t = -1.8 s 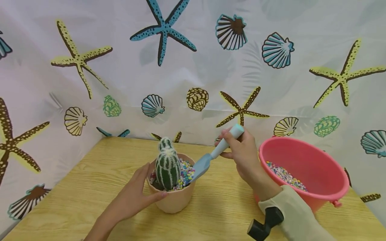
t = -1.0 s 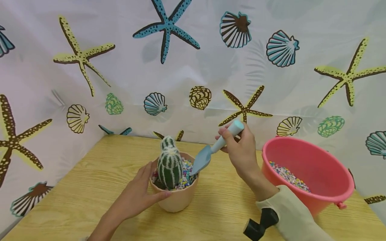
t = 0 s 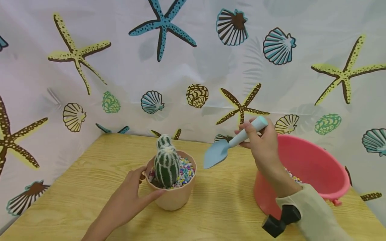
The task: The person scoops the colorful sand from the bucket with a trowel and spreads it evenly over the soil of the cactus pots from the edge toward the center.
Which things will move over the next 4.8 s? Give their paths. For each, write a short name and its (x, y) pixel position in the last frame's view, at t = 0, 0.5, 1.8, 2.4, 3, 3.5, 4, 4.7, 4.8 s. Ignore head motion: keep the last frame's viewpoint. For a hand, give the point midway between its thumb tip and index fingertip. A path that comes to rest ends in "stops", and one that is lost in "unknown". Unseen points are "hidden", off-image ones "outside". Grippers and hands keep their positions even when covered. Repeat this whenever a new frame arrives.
light blue plastic trowel: (231, 144) (253, 143) (313, 143) (322, 155) (322, 162) (318, 162) (317, 159) (304, 154) (302, 153)
left hand: (150, 171) (155, 179) (211, 174) (228, 162) (242, 154) (246, 151) (252, 150) stops
right hand: (231, 122) (252, 122) (315, 123) (315, 134) (307, 139) (302, 142) (300, 138) (291, 134) (288, 133)

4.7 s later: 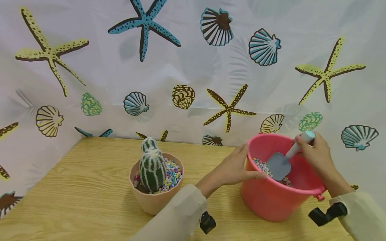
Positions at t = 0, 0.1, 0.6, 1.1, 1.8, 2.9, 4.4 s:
right hand: (277, 135) (274, 134) (279, 134) (278, 135) (284, 136) (296, 134) (299, 136)

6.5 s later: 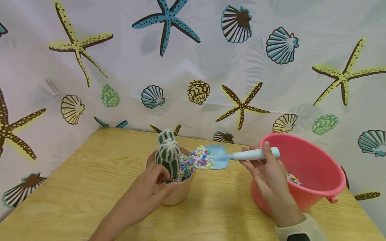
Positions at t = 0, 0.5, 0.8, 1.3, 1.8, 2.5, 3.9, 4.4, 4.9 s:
light blue plastic trowel: (234, 157) (224, 161) (221, 163) (220, 166) (220, 165) (220, 164) (215, 153) (217, 147) (211, 147)
left hand: (166, 175) (148, 161) (150, 157) (155, 159) (158, 159) stops
right hand: (246, 139) (237, 144) (234, 147) (232, 148) (231, 148) (229, 145) (217, 129) (214, 123) (205, 124)

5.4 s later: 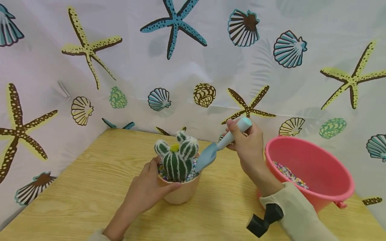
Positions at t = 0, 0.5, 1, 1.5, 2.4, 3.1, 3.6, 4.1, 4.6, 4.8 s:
light blue plastic trowel: (220, 145) (215, 147) (216, 146) (229, 143) (283, 142) (316, 144) (327, 155) (327, 161) (321, 165) (319, 164)
left hand: (162, 163) (163, 163) (163, 164) (162, 167) (201, 178) (228, 169) (245, 161) (253, 155) (256, 152) (259, 152)
right hand: (214, 123) (209, 126) (210, 127) (226, 122) (285, 120) (322, 124) (328, 135) (316, 140) (301, 143) (300, 145)

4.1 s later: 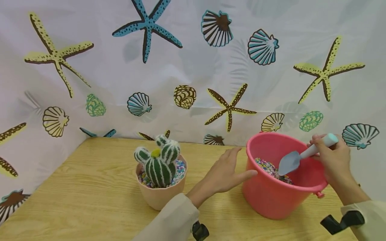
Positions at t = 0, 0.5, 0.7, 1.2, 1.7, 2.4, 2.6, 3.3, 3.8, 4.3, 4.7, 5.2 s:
light blue plastic trowel: (304, 155) (299, 158) (298, 158) (284, 153) (290, 154) (282, 152) (282, 153) (290, 152) (293, 151) (293, 149) (292, 147) (288, 147)
left hand: (234, 154) (237, 151) (240, 151) (243, 153) (243, 153) (242, 152) (241, 153) (241, 152) (241, 152) (242, 152) (237, 153) (224, 153)
right hand: (293, 135) (280, 138) (279, 140) (271, 136) (276, 137) (275, 131) (279, 133) (294, 135) stops

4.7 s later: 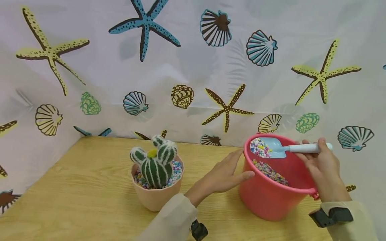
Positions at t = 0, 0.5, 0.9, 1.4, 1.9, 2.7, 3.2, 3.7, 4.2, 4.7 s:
light blue plastic trowel: (289, 149) (285, 148) (280, 150) (265, 152) (252, 156) (231, 156) (219, 159) (214, 162) (212, 166) (209, 167)
left hand: (234, 154) (221, 154) (211, 156) (201, 160) (188, 164) (161, 172) (139, 173) (132, 168) (140, 169) (138, 172)
right hand: (296, 135) (294, 135) (290, 136) (279, 137) (265, 138) (243, 137) (231, 140) (226, 143) (226, 146) (221, 148)

